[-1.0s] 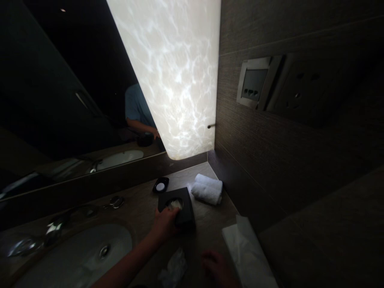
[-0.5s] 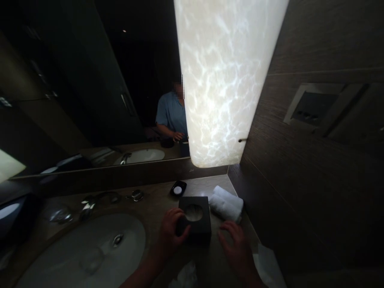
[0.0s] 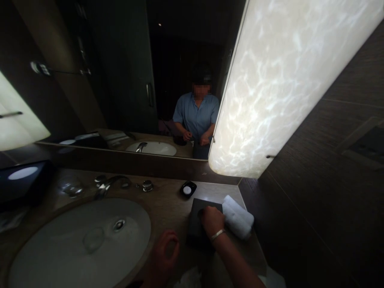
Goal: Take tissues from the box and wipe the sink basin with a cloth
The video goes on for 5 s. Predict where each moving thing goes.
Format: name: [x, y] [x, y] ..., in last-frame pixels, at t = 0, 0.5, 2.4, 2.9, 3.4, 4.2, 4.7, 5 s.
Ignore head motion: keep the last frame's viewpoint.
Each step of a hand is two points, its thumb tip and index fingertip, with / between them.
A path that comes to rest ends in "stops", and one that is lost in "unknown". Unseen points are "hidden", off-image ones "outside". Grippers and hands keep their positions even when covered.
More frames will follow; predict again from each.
white tissue: [210, 217] [208, 214] outside outside outside hidden hidden hidden
white tissue: hidden hidden [219, 286] [219, 286] [219, 286] [209, 208] [219, 214] [219, 212]
left hand: [176, 243]/[177, 243] [201, 241]/[205, 232] outside unknown
right hand: [208, 213]/[206, 218] [216, 208]/[226, 196] outside outside outside [214, 202]/[223, 200] [219, 232]/[221, 219] [219, 233]/[213, 222]

